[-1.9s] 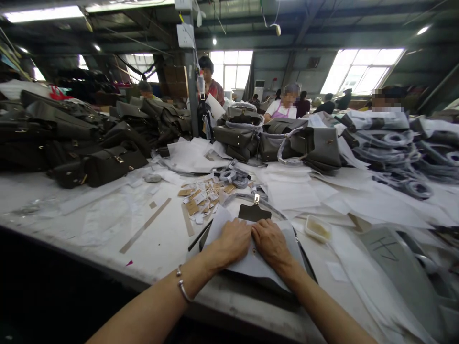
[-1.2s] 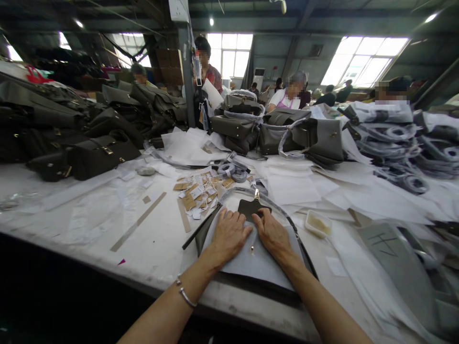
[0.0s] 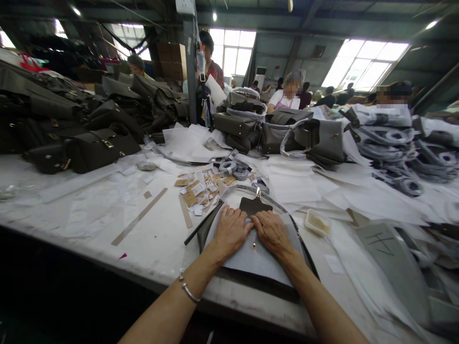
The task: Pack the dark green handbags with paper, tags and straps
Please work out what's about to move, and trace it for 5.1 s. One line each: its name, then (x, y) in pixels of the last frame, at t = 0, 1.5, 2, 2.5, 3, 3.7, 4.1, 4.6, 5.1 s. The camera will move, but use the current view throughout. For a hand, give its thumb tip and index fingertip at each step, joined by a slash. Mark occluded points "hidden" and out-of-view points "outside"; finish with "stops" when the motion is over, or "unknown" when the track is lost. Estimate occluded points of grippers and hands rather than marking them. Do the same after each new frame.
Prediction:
translucent white paper strip: hidden hidden hidden hidden hidden hidden hidden (399, 267) (353, 272)
left hand: (253, 224)/(246, 221) (233, 218)/(243, 211) (248, 234)/(259, 245) (252, 241)/(254, 254) (257, 271)/(259, 257) (252, 266)/(258, 259) (252, 272)/(258, 255) (253, 267)/(266, 259) (261, 266)/(272, 257)
right hand: (253, 217)/(256, 224) (258, 215)/(264, 222) (255, 218)/(266, 224) (260, 214)/(267, 221) (262, 213)/(263, 216) (255, 247)/(249, 248) (254, 245)/(253, 244) (328, 230)/(329, 237) (360, 256)/(360, 262)

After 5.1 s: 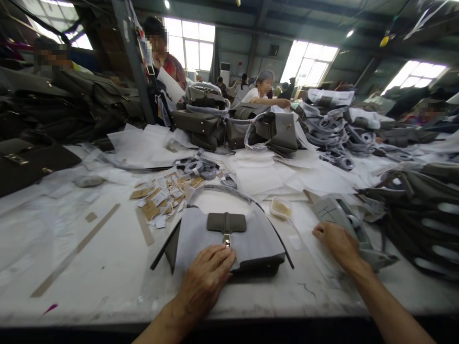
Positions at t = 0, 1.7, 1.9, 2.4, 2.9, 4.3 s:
translucent white paper strip: (305, 250) (303, 253) (304, 275) (286, 326) stops
left hand: (228, 269)/(238, 256) (228, 274)/(238, 255) (226, 272)/(239, 256) (221, 267)/(240, 254) (219, 262)/(237, 248) (228, 263)/(249, 252)
right hand: (315, 231)/(315, 235) (323, 231)/(322, 239) (319, 241)/(314, 246) (286, 269)/(288, 269) (274, 240)/(265, 231) outside

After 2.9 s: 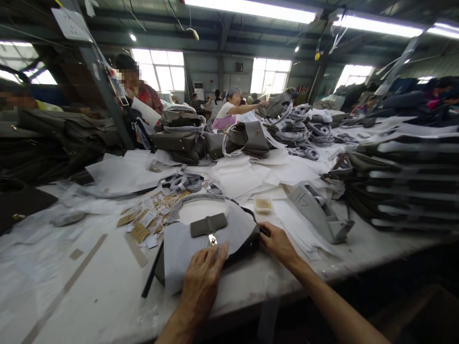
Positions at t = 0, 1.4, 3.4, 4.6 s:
dark green handbag with white paper cover: (209, 245) (217, 236) (210, 241) (207, 236)
white foam roll: hidden outside (282, 295) (209, 254)
left hand: (212, 263)/(227, 246) (221, 261)/(236, 245) (215, 253)/(227, 250) (215, 255)/(221, 238)
right hand: (259, 232)/(252, 227) outside (326, 278)/(315, 262) (238, 245)/(225, 239)

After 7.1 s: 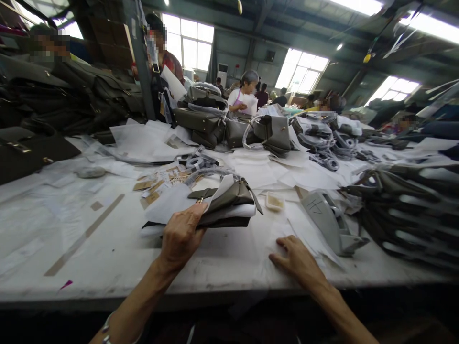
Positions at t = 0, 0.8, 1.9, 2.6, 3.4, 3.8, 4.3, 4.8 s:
dark green handbag with white paper cover: (208, 205) (203, 200) (204, 217) (210, 219) (210, 217) (209, 219) (209, 219) (206, 214)
translucent white paper strip: (260, 272) (217, 249) (222, 277) (228, 268) (236, 259) (237, 215) stops
white foam roll: (224, 214) (214, 205) hidden hidden hidden hidden hidden hidden
left hand: (201, 219)/(206, 205) (197, 214)/(198, 198) (218, 240)/(228, 229) (222, 239)/(230, 228) (225, 240)/(231, 229) (224, 240)/(231, 228) (218, 243)/(232, 232) (230, 234)/(233, 228)
right hand: (273, 251)/(275, 240) (238, 217)/(234, 216) (221, 216)/(217, 218) (234, 194)/(240, 198) (231, 190)/(232, 190) (239, 211)/(232, 210) (241, 232)/(233, 230) (238, 234)/(239, 234)

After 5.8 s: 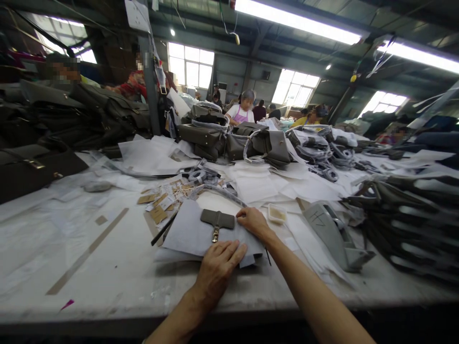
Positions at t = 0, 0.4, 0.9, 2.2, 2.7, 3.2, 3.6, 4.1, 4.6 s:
translucent white paper strip: (245, 244) (244, 232) (245, 238) (243, 238) (243, 247) (243, 247) (244, 243) (244, 247) (243, 251)
left hand: (236, 257)/(247, 246) (236, 261)/(247, 251) (243, 260)/(246, 257) (244, 258)/(249, 247) (243, 256)/(248, 247) (241, 259)/(249, 255) (240, 268)/(249, 259) (236, 259)/(248, 259) (238, 255)/(245, 258)
right hand: (241, 219)/(237, 217) (244, 249)/(237, 243) (261, 290)/(256, 274) (251, 286)/(250, 295) (255, 307)/(248, 313) (259, 297)/(250, 305) (254, 266)/(253, 272) (241, 210)/(240, 217) (244, 237)/(238, 240)

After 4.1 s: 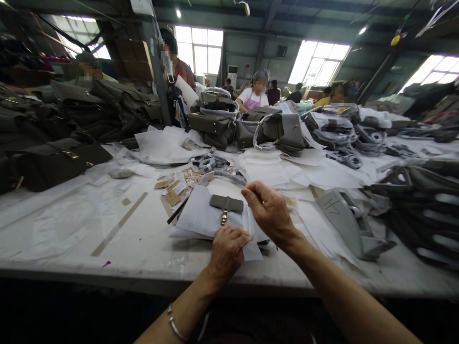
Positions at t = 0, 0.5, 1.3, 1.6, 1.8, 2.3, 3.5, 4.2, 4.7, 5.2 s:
translucent white paper strip: (249, 227) (249, 232) (250, 220) (249, 216) (247, 214) (248, 218) stops
left hand: (242, 239)/(253, 239) (244, 235)/(251, 238) (253, 233)/(245, 239) (247, 229)/(245, 235) (248, 231)/(249, 233) (256, 243)/(257, 237) (254, 239)/(257, 234) (254, 239)/(257, 234) (254, 240)/(257, 235) (255, 244)/(256, 238)
right hand: (245, 193)/(245, 200) (250, 220)/(244, 222) (254, 225)/(252, 231) (248, 220)/(251, 226) (249, 221)/(250, 225) (261, 206)/(262, 199) (367, 221)/(374, 228) (392, 231)/(403, 229) unknown

